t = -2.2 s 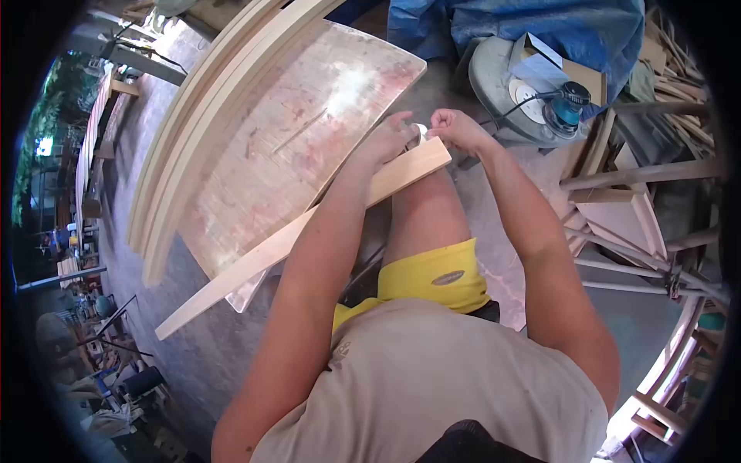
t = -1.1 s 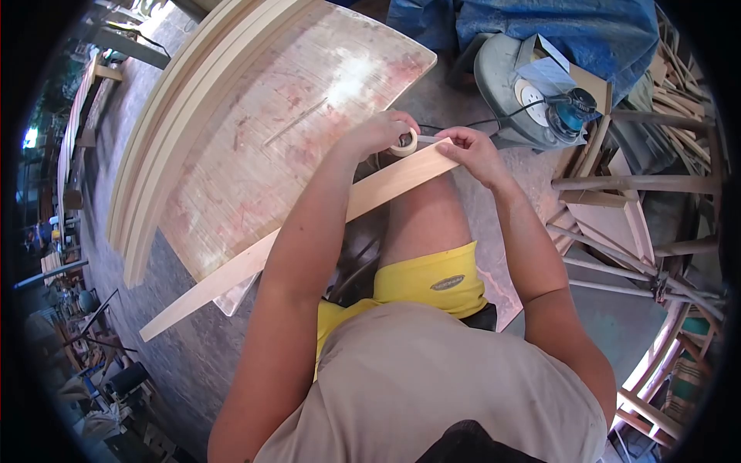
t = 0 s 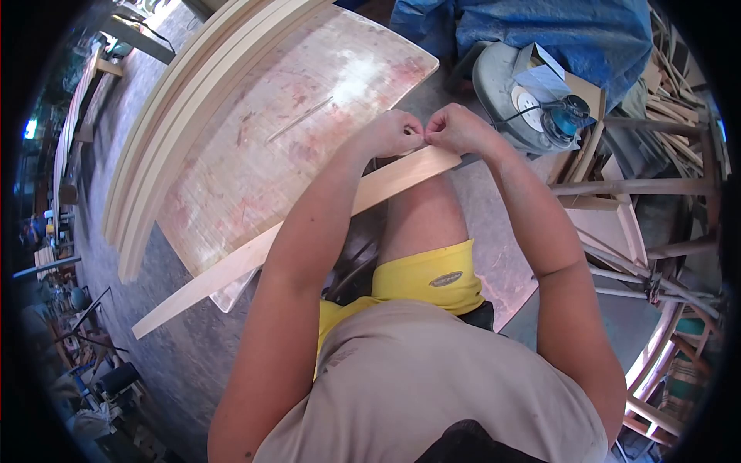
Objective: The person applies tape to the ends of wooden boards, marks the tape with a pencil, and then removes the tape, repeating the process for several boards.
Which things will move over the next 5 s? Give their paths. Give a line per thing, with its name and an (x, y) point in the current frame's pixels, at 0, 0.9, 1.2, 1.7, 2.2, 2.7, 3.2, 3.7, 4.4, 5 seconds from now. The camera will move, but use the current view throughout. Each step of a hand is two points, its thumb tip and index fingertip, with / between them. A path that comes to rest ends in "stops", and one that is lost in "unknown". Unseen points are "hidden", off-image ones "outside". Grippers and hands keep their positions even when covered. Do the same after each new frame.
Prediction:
long curved pale wooden board: (276, 241) (276, 241) (276, 241) (276, 241) (276, 241) (276, 241) (276, 241) (276, 244) (270, 250) (249, 258)
roll of masking tape: (399, 148) (405, 145) (404, 147) (386, 152) (348, 209) (344, 210) (346, 211) (345, 212) (246, 197) (223, 275)
left hand: (420, 142)/(416, 138) (420, 132)/(417, 139) (417, 132)/(415, 137) (395, 131)/(389, 135) (350, 196)/(351, 196) (351, 198)/(350, 199) (346, 195)/(350, 194) (343, 192)/(348, 196) (231, 172)/(239, 179) (184, 264)/(206, 251)
right hand: (432, 139)/(434, 139) (428, 138)/(430, 139) (429, 137)/(431, 138) (430, 138)/(430, 140) (426, 140)/(431, 140) (417, 118)/(423, 110) (418, 141)/(413, 111) (432, 184)/(415, 157) (435, 185)/(414, 156) (297, 264)/(267, 230)

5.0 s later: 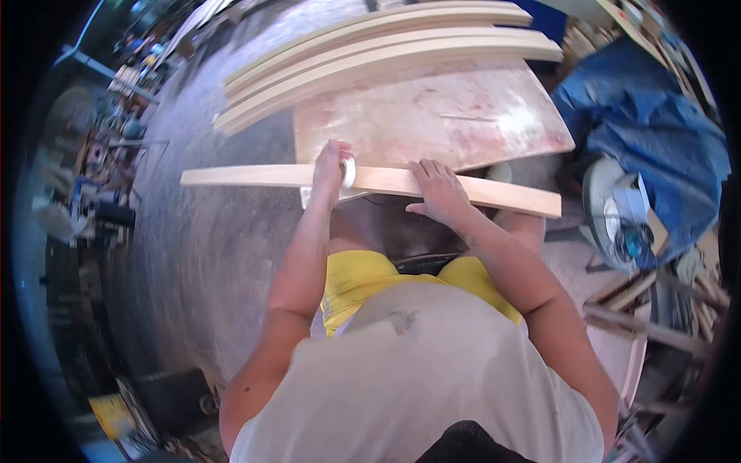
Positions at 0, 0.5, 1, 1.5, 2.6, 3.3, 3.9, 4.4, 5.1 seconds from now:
long curved pale wooden board: (373, 179) (358, 189) (360, 140) (308, 100) (202, 75) (316, 128) (379, 165) stops
roll of masking tape: (348, 172) (287, 225) (287, 268) (279, 326) (137, 152) (300, 178) (362, 208) (353, 203) (355, 204)
left hand: (328, 139)/(348, 147) (259, 201)/(280, 198) (245, 246)/(290, 232) (257, 300)/(296, 267) (104, 101)/(167, 61) (269, 141)/(291, 121) (350, 167)/(369, 179) (355, 160)/(370, 180) (358, 162)/(370, 183)
right hand: (413, 208)/(415, 166) (421, 211)/(425, 183) (468, 86)/(501, 36) (298, 70)/(321, 51) unknown

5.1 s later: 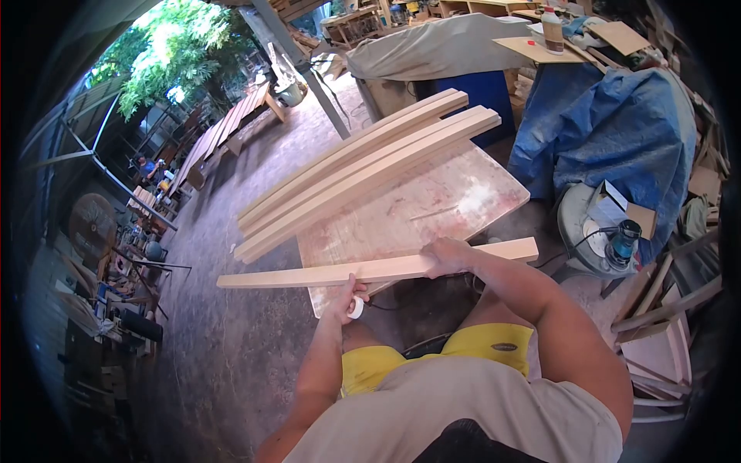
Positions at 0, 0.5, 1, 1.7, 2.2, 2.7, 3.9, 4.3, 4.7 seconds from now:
roll of masking tape: (354, 307) (357, 304) (407, 270) (467, 274) (483, 288) (522, 291) (546, 263) stops
left hand: (349, 273)/(363, 287) (350, 268)/(366, 284) (376, 238)/(396, 236) (455, 244)/(468, 237) (482, 268)/(481, 270) (514, 278)/(509, 277) (526, 276)/(526, 243) stops
right hand: (432, 276)/(426, 257) (434, 280)/(427, 259) (425, 291)/(428, 272) (471, 270)/(466, 260) (483, 279)/(478, 274) (517, 292)/(521, 280) (534, 272)/(538, 270) stops

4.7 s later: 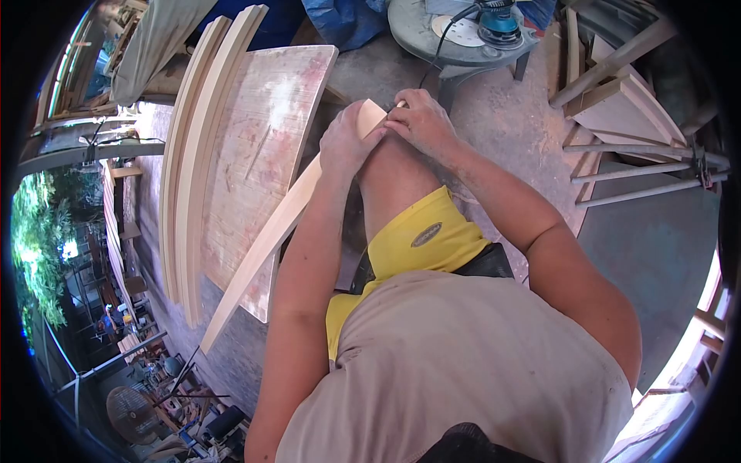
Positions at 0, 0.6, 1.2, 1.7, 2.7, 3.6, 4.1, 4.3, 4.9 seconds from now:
long curved pale wooden board: (284, 220) (284, 217) (280, 220) (285, 213) (299, 224) (304, 225) (291, 228) (291, 228) (288, 236)
roll of masking tape: (401, 106) (401, 107) (411, 95) (404, 89) (412, 99) (388, 104) (384, 106) (386, 110) (378, 117)
left hand: (383, 132)/(358, 102) (382, 130)/(359, 102) (383, 127)/(360, 104) (382, 127)/(358, 106) (411, 148)/(382, 127) (416, 159)/(392, 135) (387, 107)/(388, 103) (394, 111)/(398, 108) (376, 111)/(383, 114)
right hand: (392, 127)/(394, 121) (390, 127)/(393, 121) (402, 121)/(402, 110) (401, 113)/(401, 107) (423, 131)/(419, 119) (409, 130)/(392, 125) (407, 127)/(375, 118) (404, 131)/(364, 103) (411, 156)/(410, 140)

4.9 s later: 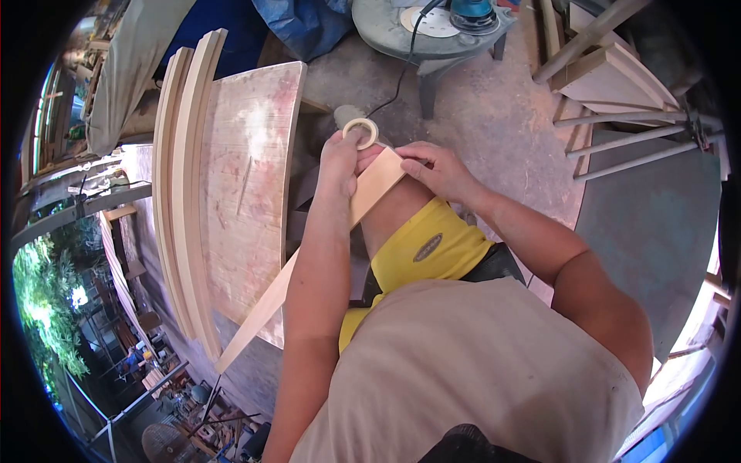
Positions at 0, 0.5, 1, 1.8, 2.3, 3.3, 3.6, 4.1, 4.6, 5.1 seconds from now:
long curved pale wooden board: (289, 275) (279, 284) (295, 242) (271, 225) (264, 234) (264, 234) (264, 234) (264, 234) (264, 234) (269, 251)
roll of masking tape: (360, 133) (354, 146) (359, 151) (360, 171) (355, 168) (358, 162) (358, 162) (353, 164) (298, 234) (309, 281)
left hand: (357, 128)/(364, 129) (352, 146)/(358, 141) (349, 152)/(364, 136) (364, 149)/(368, 159) (360, 148)/(362, 160) (361, 145)/(362, 153) (363, 143)/(361, 151) (360, 143)/(358, 152) (309, 195)/(306, 215) (302, 248)/(305, 256)
right hand: (401, 173)/(397, 154) (389, 161)/(384, 145) (386, 159)/(380, 148) (372, 154)/(372, 144) (361, 146)/(367, 152) (363, 147)/(363, 147) (360, 145)/(362, 147) (359, 143)/(362, 149) (359, 141)/(362, 146) (361, 146)/(366, 151)

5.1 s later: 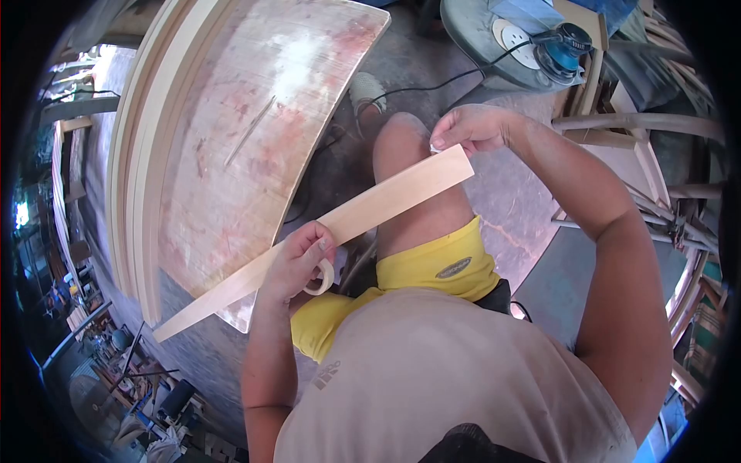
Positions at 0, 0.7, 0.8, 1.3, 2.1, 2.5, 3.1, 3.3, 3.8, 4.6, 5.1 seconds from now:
long curved pale wooden board: (303, 244) (298, 252) (297, 254) (278, 264) (229, 289) (250, 264) (261, 245) (261, 245) (235, 257) (252, 281) (236, 302)
roll of masking tape: (317, 275) (322, 273) (323, 274) (325, 270) (267, 312) (251, 331) (210, 234) stops
thin wooden pencil: (250, 131) (250, 131) (250, 131) (250, 131) (250, 131) (250, 131) (250, 131) (243, 132) (436, 82) (488, 160) (471, 216)
left hand: (334, 242)/(331, 251) (327, 236)/(327, 244) (328, 238)/(327, 244) (326, 239)/(327, 243) (238, 298)/(250, 299) (217, 326)/(221, 312) (187, 219)/(186, 222) (193, 218)/(186, 220) (195, 311)/(204, 312) (202, 332)/(199, 319) (173, 355)/(167, 338)
right hand: (434, 144)/(434, 149) (444, 127)/(440, 127) (455, 147)/(452, 140) (444, 212)/(433, 159) (341, 262)/(292, 243) (315, 277)/(285, 246) (256, 138)/(238, 121) (262, 136)/(258, 120) (439, 119)/(452, 105) (469, 180)/(456, 187) (480, 281)/(473, 246)

